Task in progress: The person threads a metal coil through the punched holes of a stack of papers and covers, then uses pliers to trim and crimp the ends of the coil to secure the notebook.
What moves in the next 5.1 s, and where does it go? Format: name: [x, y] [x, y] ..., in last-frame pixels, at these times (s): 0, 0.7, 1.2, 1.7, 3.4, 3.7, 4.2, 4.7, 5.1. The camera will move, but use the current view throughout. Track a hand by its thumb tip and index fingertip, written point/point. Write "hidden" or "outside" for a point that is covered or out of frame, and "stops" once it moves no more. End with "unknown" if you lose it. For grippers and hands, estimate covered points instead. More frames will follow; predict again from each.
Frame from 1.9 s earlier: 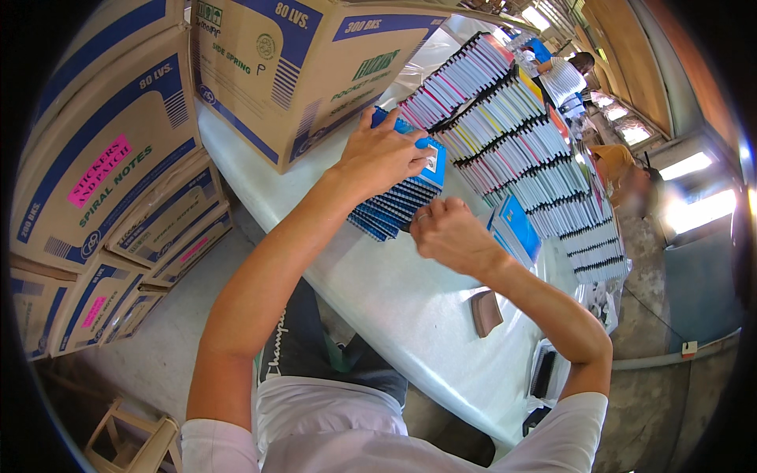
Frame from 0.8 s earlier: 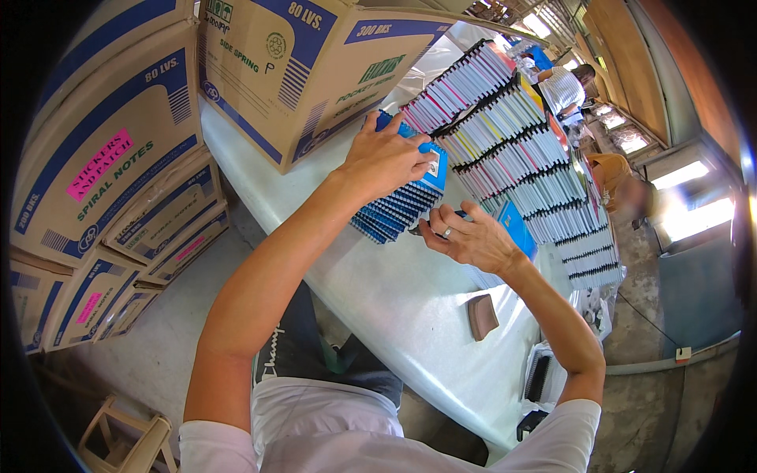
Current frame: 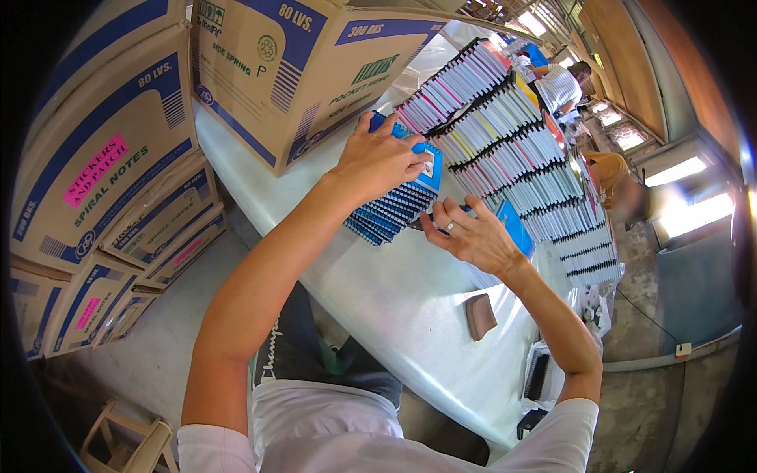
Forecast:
blue-handled pliers: [435, 219] [437, 216] [443, 205] [439, 220] [456, 206] [459, 198] [453, 205] [461, 199] [461, 200]
right hand: [450, 228]/[428, 217] [451, 230]/[440, 216] [458, 215]/[437, 201] [458, 238]/[448, 220] [474, 217]/[457, 200] [476, 209]/[456, 193] [467, 219]/[462, 204] [482, 208]/[466, 193] [483, 211]/[468, 195]

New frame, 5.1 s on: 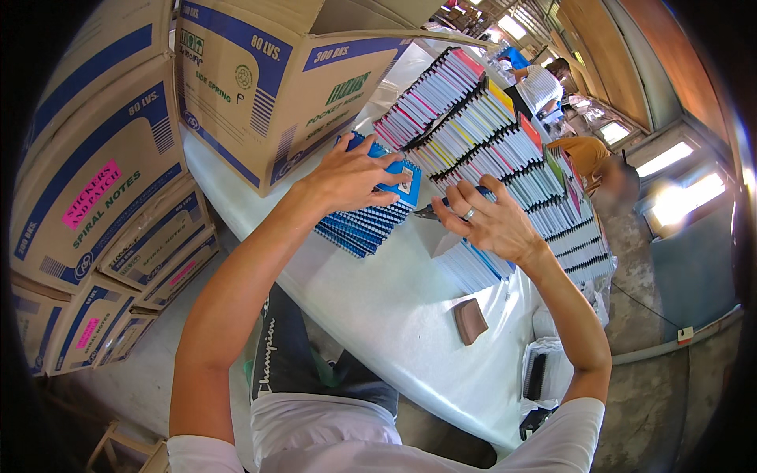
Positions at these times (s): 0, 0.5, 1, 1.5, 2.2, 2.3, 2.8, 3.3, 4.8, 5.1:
stack of blue spiral notebooks: [369, 206] [369, 206] [369, 206] [369, 206] [373, 188] [379, 191] [364, 196] [397, 231] [523, 254] [531, 253]
blue-handled pliers: [440, 208] [439, 206] [446, 227] [414, 317] stops
left hand: [396, 206]/[408, 178] [389, 214]/[408, 183] [388, 212]/[405, 177] [305, 229]/[302, 233] [338, 147]/[350, 171] [345, 148]/[362, 172] [355, 155]/[360, 177] [394, 184]/[395, 203] [532, 246]/[533, 223] [544, 249]/[549, 235]
right hand: [461, 218]/[443, 203] [456, 213]/[441, 201] [446, 243]/[456, 225] [450, 167]/[443, 164] [426, 174]/[388, 184] [425, 175]/[375, 176] [407, 189]/[365, 210] [437, 226]/[396, 225] [546, 260]/[535, 259] [551, 249]/[543, 249]

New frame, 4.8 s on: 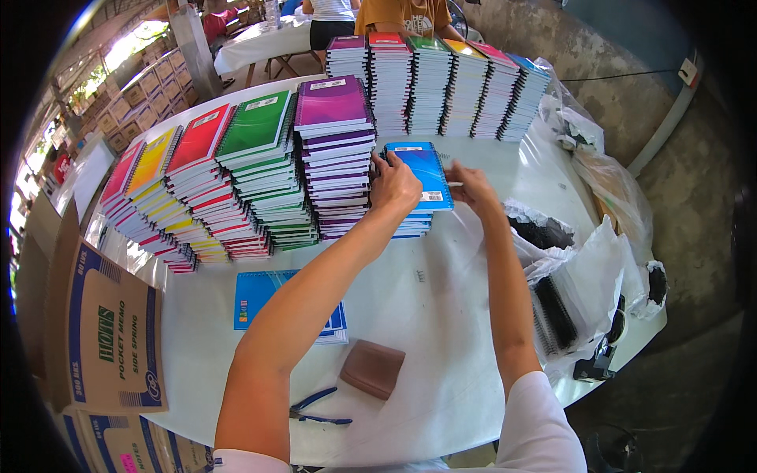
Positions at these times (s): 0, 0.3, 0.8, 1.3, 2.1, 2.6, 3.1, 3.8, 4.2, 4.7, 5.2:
blue-handled pliers: [315, 409] [315, 409] [315, 409] [306, 407] [347, 400] stops
brown rubber pad: [373, 368] [373, 368] [373, 368] [373, 368] [373, 368] [373, 368] [373, 368] [373, 368] [373, 368] [373, 368] [381, 388]
blue pocket notebook: [278, 299] [278, 299] [278, 299] [291, 294] [315, 437] [318, 440] [317, 438] [314, 436] [314, 437] [317, 442] [312, 446]
black metal coil: hidden hidden hidden hidden hidden hidden hidden [392, 422] [385, 428] [393, 443] [385, 451]
left hand: [405, 179]/[382, 151] [409, 178]/[401, 152] [275, 246]/[269, 210] [298, 332]/[291, 282] [302, 447]/[250, 395] [348, 438]/[350, 411] [348, 436]/[344, 406] [348, 435]/[348, 406] [349, 436]/[346, 406] [352, 450]/[360, 423] [343, 443]/[331, 408]
right hand: [448, 165]/[441, 172] [432, 155]/[431, 159] [424, 146]/[427, 158] [304, 420]/[297, 400] [343, 432]/[339, 424] [503, 326]/[502, 315] [533, 294]/[532, 290] [378, 428]/[365, 424] [377, 435]/[365, 430] [386, 418]/[381, 406] [386, 411]/[369, 388]

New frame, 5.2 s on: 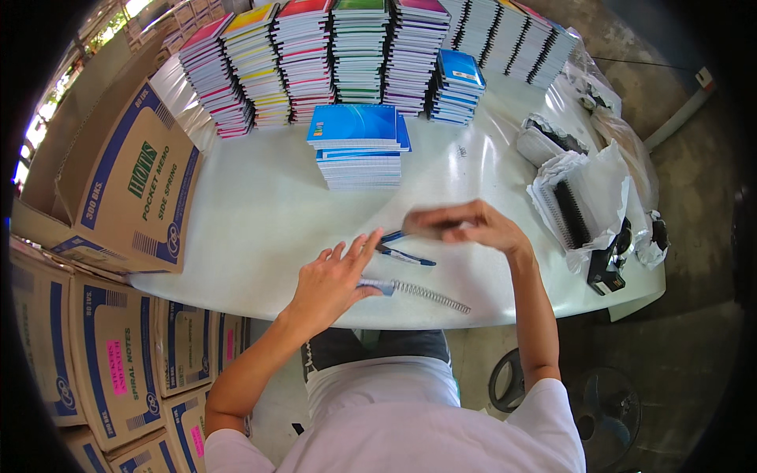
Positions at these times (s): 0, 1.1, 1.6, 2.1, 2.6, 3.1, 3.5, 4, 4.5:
blue-handled pliers: [396, 246] [396, 246] [396, 246] [396, 246] [396, 246] [394, 233] [350, 276] [387, 256] [403, 247]
brown rubber pad: [431, 222] [387, 256] [360, 253] [342, 252] [444, 199] stops
blue pocket notebook: [351, 285] [352, 276] [348, 274] [348, 274] [344, 269] [307, 231] [315, 236] [276, 229] [272, 229]
black metal coil: [428, 294] [399, 273] [383, 278] [365, 272] [349, 257] [309, 233] [327, 234] [293, 227] [292, 227]
left hand: [381, 292]/[384, 230] [355, 284]/[349, 218] [349, 279]/[319, 216] [346, 276]/[308, 217] [330, 275]/[335, 244] [313, 259]/[299, 227] [330, 264]/[317, 232] [297, 267]/[287, 228] [313, 130]/[291, 113]
right hand: [436, 242]/[419, 223] [408, 262]/[375, 254] [391, 262]/[363, 256] [359, 263]/[348, 249] [374, 267]/[373, 239] [406, 245]/[392, 226] [351, 292]/[340, 267] [385, 258]/[382, 246] [386, 125]/[411, 133]

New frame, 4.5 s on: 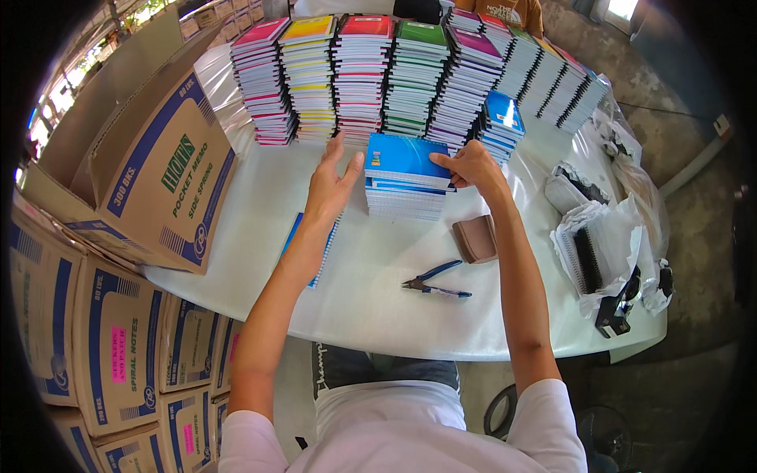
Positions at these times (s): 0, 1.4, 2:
blue pocket notebook: [407, 157] [386, 303] [380, 300]
black metal coil: hidden [585, 254] [443, 300]
left hand: [362, 155]/[338, 133] [404, 310]/[410, 275] [404, 307]/[413, 274]
right hand: [429, 159]/[452, 170] [567, 241]/[568, 239] [432, 307]/[424, 294]

